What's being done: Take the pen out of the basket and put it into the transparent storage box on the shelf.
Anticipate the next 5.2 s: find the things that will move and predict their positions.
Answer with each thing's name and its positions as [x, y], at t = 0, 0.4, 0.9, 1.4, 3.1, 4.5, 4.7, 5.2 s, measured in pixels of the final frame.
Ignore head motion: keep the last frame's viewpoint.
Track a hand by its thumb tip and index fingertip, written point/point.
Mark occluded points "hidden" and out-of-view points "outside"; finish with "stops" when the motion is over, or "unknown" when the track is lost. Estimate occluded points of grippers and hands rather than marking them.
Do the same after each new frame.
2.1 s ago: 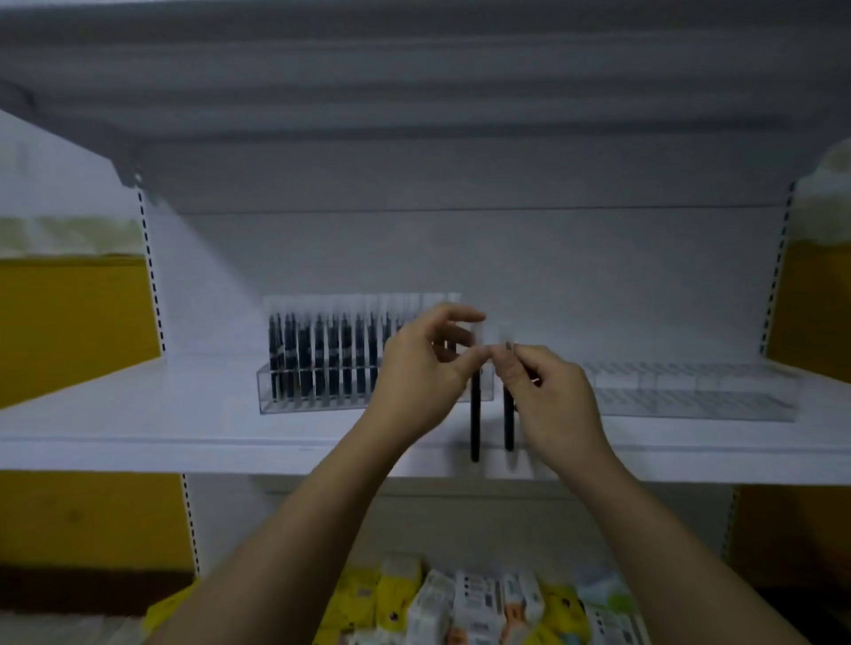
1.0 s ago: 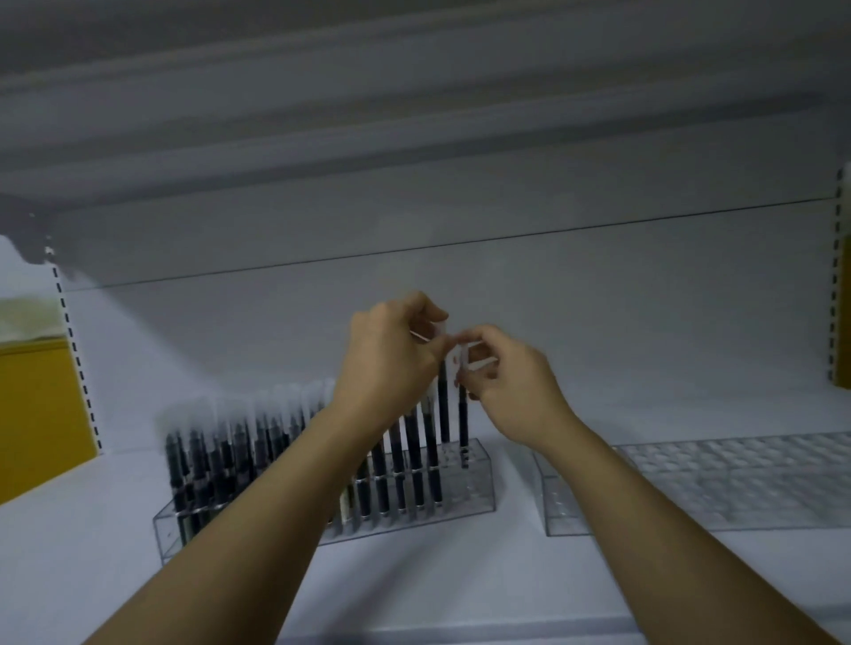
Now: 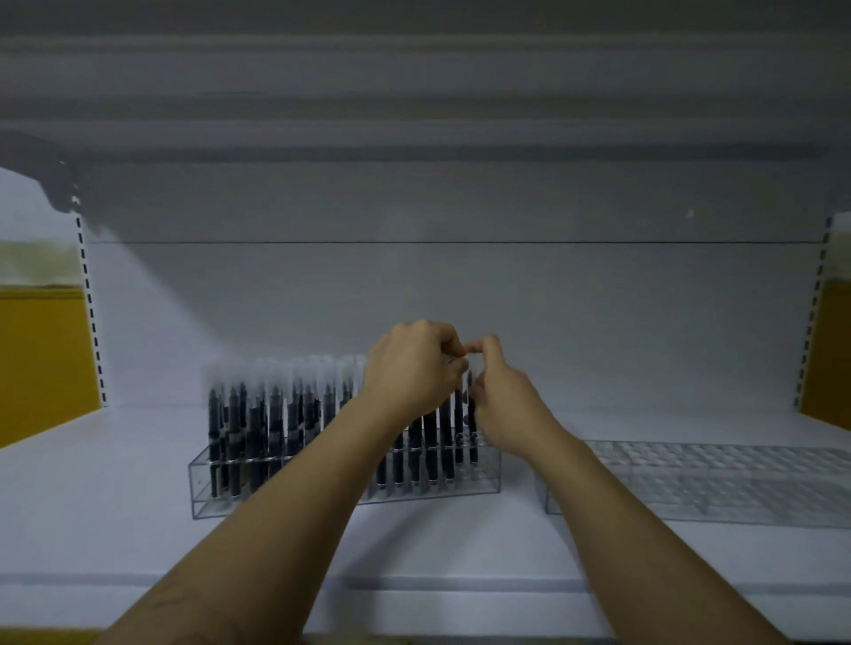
black pen with clear cap: [459, 412] [460, 422] [462, 437] hidden hidden hidden hidden hidden
left hand: [464, 352]/[461, 349] [465, 360]/[461, 351] [474, 403]/[467, 350] outside outside outside outside outside
right hand: [475, 398]/[463, 346] [480, 405]/[465, 352] [515, 428]/[517, 356] outside outside outside outside outside

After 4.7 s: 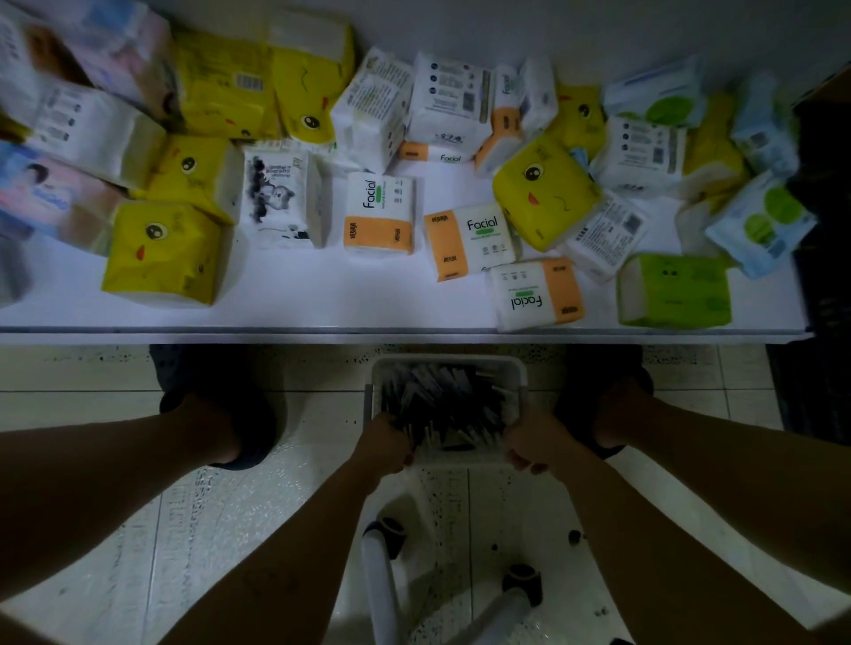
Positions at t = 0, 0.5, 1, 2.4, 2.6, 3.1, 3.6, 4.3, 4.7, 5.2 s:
left hand: [404, 433]/[411, 437] [412, 408]/[416, 415] [468, 380]/[475, 373] unknown
right hand: [510, 436]/[507, 432] [497, 394]/[488, 390] [518, 376]/[517, 403] unknown

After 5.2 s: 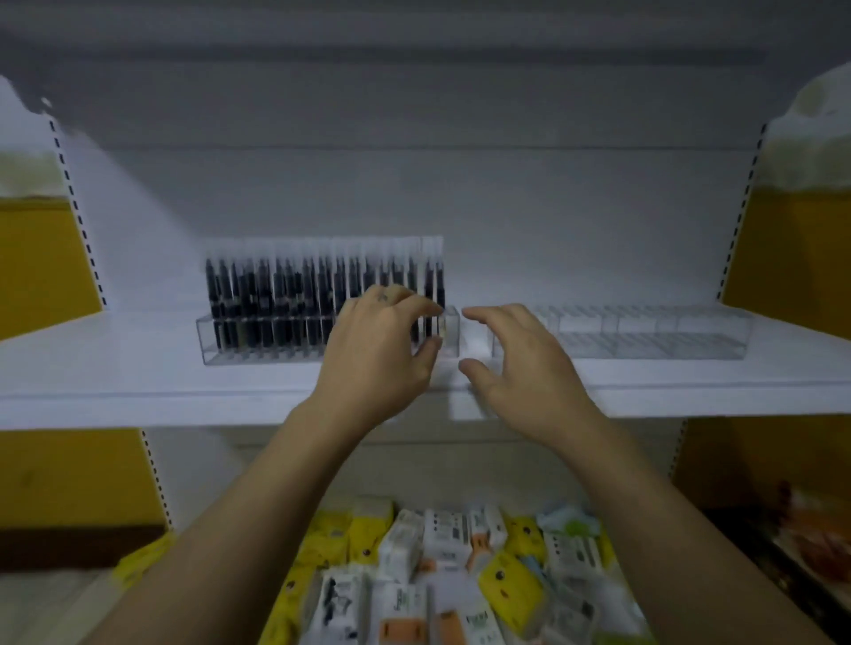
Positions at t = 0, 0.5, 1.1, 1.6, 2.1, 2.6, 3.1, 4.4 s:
left hand: [440, 330]/[440, 302] [453, 578]/[450, 547] outside outside outside outside outside outside
right hand: [461, 354]/[461, 303] [469, 593]/[466, 563] outside outside outside outside outside outside

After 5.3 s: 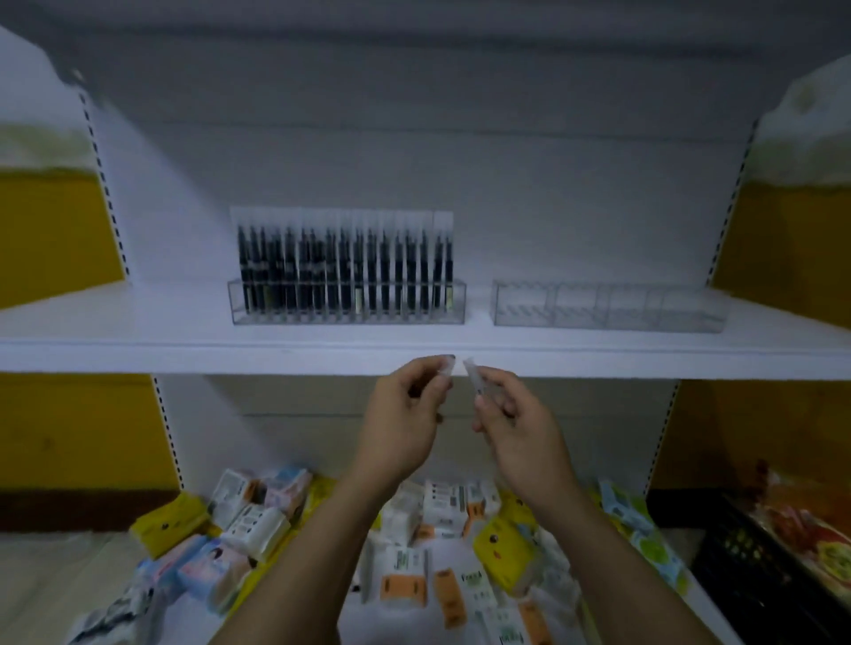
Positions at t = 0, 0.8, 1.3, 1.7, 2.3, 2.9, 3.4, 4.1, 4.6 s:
black pen with cream end and clear cap: [439, 386] [443, 234] [434, 233] [436, 234] [435, 240] [434, 279] [435, 262] stops
black pen with cream end and clear cap: [485, 396] [477, 230] [458, 244] [448, 267] stops
left hand: [446, 369]/[458, 358] [457, 172]/[456, 155] [448, 175]/[449, 162] [448, 169]/[448, 157] [448, 172]/[447, 163] [446, 220]/[446, 203] [454, 316]/[455, 290] [484, 617]/[474, 585] outside
right hand: [475, 392]/[469, 376] [476, 186]/[493, 151] [455, 209]/[461, 182] [452, 233]/[443, 205] [456, 234]/[448, 208] [453, 242]/[453, 196] [475, 331]/[477, 292] [502, 630]/[505, 590] outside

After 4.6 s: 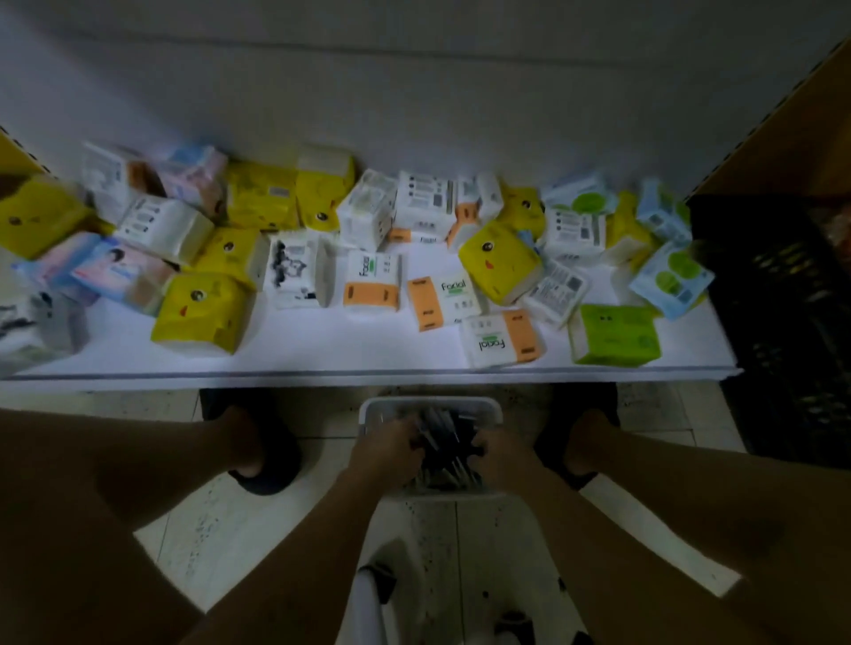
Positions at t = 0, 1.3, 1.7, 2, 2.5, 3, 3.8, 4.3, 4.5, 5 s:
black pen with cream end and clear cap: hidden hidden [401, 418] [420, 407] [478, 345] outside hidden hidden hidden hidden
black pen with cream end and clear cap: hidden hidden [471, 453] [473, 432] [543, 378] hidden hidden hidden hidden hidden
left hand: [419, 446]/[420, 438] [386, 463]/[390, 472] [394, 418]/[403, 434] [409, 427]/[419, 424] [496, 340]/[500, 358] unknown
right hand: [468, 458]/[475, 460] [459, 479]/[462, 489] [469, 467]/[477, 479] [491, 463]/[479, 471] [555, 380]/[525, 381] unknown

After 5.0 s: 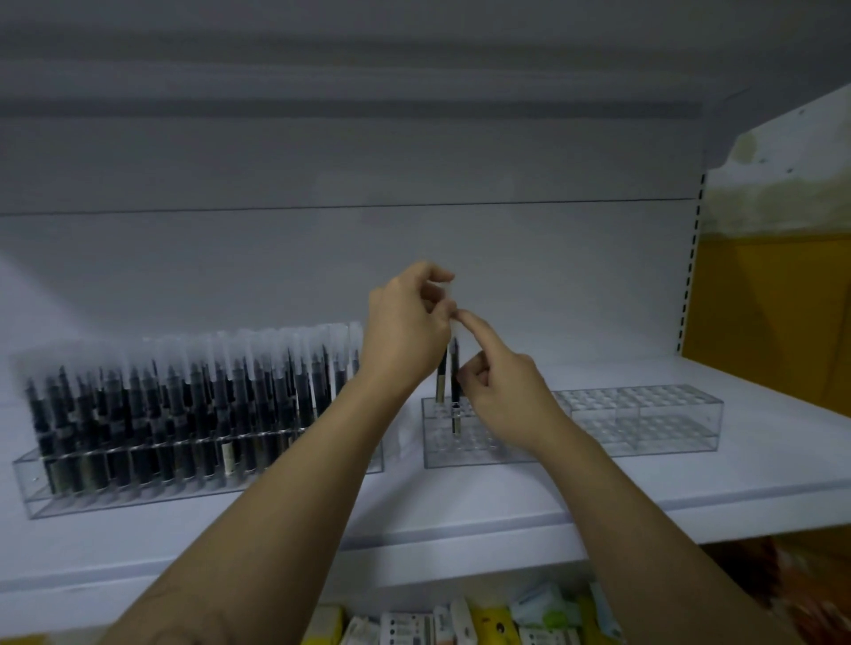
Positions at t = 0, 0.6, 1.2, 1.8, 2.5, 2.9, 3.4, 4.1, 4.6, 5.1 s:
black pen with cream end and clear cap: [443, 346] [440, 383] [438, 370] [438, 370] hidden hidden hidden hidden hidden hidden
left hand: [448, 294]/[450, 279] [445, 345]/[442, 305] [449, 532]/[439, 467] outside outside outside outside outside outside outside
right hand: [465, 368]/[447, 304] [460, 379]/[471, 292] [478, 527]/[488, 423] outside outside outside outside outside outside outside

